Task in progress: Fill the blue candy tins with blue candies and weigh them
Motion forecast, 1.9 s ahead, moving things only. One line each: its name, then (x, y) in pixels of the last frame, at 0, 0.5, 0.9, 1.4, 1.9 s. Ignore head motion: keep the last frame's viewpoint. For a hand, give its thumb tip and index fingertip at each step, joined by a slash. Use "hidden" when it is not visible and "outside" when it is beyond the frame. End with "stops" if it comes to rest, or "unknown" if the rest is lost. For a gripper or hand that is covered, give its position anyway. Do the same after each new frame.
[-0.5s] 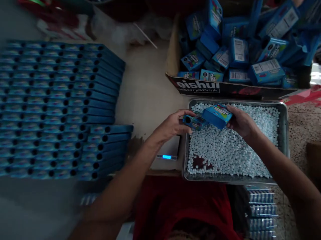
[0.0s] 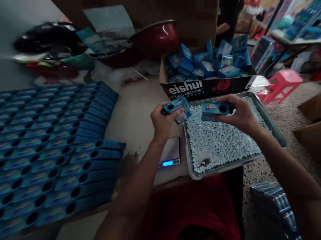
blue candy tin: (178, 110) (155, 160) (183, 150) (159, 154) (146, 140)
blue candy tin: (217, 111) (208, 162) (197, 146) (166, 140) (147, 126)
left hand: (183, 111)/(174, 107) (161, 155)/(148, 151) (179, 153)/(176, 141) (167, 160)/(174, 144) (156, 144)/(150, 132)
right hand: (212, 118)/(213, 104) (201, 159)/(208, 137) (191, 151)/(199, 132) (176, 140)/(175, 142) (215, 126)/(216, 124)

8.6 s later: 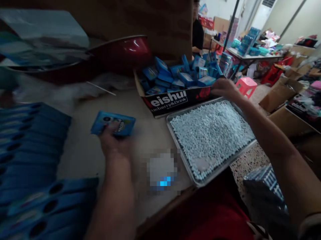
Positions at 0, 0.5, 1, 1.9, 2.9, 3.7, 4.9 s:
blue candy tin: hidden (173, 136) (196, 129) (191, 125) (190, 131) stops
blue candy tin: hidden (169, 126) (194, 120) (193, 118) (188, 123) (190, 123) (186, 121)
handful of light blue candies: hidden hidden (217, 118) (206, 112) (210, 121) (198, 115) (211, 114)
right hand: (213, 92)/(215, 87) (214, 122)/(220, 114) (221, 107)/(217, 110) (214, 94)/(198, 105) (209, 111)/(209, 113) (206, 93)/(198, 104) (214, 102)/(211, 108)

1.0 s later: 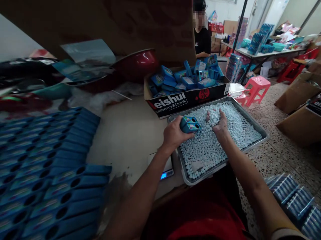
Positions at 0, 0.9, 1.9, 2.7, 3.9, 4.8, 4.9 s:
blue candy tin: (191, 128) (185, 124) (184, 130) (184, 130) (182, 129) stops
blue candy tin: (189, 120) (187, 117) (183, 122) (185, 123) (181, 121) stops
handful of light blue candies: (213, 118) (193, 111) (204, 121) (188, 114) (204, 114) (191, 108) (191, 108)
left hand: (192, 134)/(184, 123) (191, 132)/(182, 120) (187, 136)/(178, 124) (189, 137)/(180, 122) (187, 135)/(177, 123) unknown
right hand: (218, 106)/(213, 110) (199, 93)/(186, 105) (203, 110)/(204, 112) (194, 93)/(187, 104) (206, 101)/(204, 108) (196, 89)/(192, 98) (194, 89)/(190, 98)

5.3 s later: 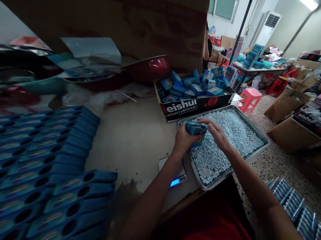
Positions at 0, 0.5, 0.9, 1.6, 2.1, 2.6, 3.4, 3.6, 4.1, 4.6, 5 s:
blue candy tin: (196, 131) (193, 132) (193, 134) (195, 134) (197, 134) (181, 149) (193, 145) (203, 141) (201, 136) (158, 134) (154, 140)
blue candy tin: (196, 125) (190, 125) (191, 127) (194, 127) (194, 127) (179, 139) (193, 135) (204, 133) (200, 128) (151, 127) (151, 132)
handful of light blue candies: (211, 118) (212, 121) (213, 123) (203, 121) hidden hidden (220, 124) (221, 122) (217, 123) hidden hidden
left hand: (202, 136)/(191, 128) (199, 139)/(188, 127) (197, 140)/(187, 128) (200, 141)/(190, 129) (204, 143)/(194, 130) (186, 159)/(179, 137) (197, 154)/(190, 135) (205, 150)/(197, 131) (206, 143)/(195, 129) (167, 137)/(150, 129) (161, 146)/(150, 133)
right hand: (209, 122)/(198, 124) (207, 133)/(206, 129) (215, 111)/(214, 116) (208, 101)/(203, 112) (215, 118)/(217, 124) (200, 137)/(202, 128) (220, 116)/(221, 120) (223, 108)/(221, 116) (218, 106)/(217, 116) (218, 115)/(218, 119) (171, 133)/(169, 130)

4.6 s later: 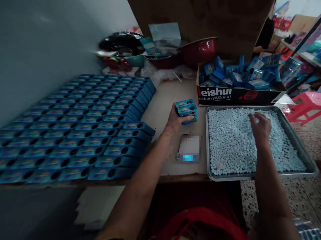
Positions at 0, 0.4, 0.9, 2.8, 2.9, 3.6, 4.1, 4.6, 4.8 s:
blue candy tin: (188, 113) (184, 117) (182, 120) (185, 144) stops
blue candy tin: (184, 104) (184, 110) (184, 114) stops
left hand: (194, 118)/(184, 107) (187, 124)/(183, 111) (186, 125)/(179, 121) unknown
right hand: (251, 114)/(250, 117) (198, 115)/(198, 113) (218, 126)/(219, 121) (255, 125)/(258, 129) (254, 129)/(256, 133) (228, 138)/(232, 132) (232, 133)/(233, 134) (262, 119)/(261, 126) (259, 116)/(255, 122)

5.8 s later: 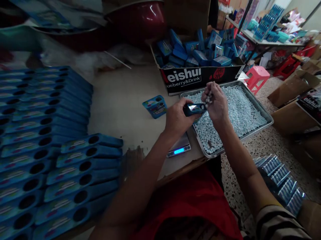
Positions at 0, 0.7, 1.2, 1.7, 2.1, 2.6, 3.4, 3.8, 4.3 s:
blue candy tin: (195, 109) (172, 126) (171, 135) stops
left hand: (200, 114)/(194, 105) (179, 129)/(170, 121) (157, 142)/(145, 132) (152, 146)/(138, 133) (156, 148)/(144, 133) (158, 151)/(149, 135) (153, 148)/(146, 139) (151, 146)/(139, 139) (160, 148)/(146, 136)
right hand: (212, 78)/(207, 85) (211, 108)/(212, 105) (212, 105)/(216, 106) (210, 113)/(214, 111) (173, 122)/(181, 118) (176, 131)/(176, 132) (199, 106)/(202, 106) (187, 124)/(193, 123) (169, 131)/(174, 124)

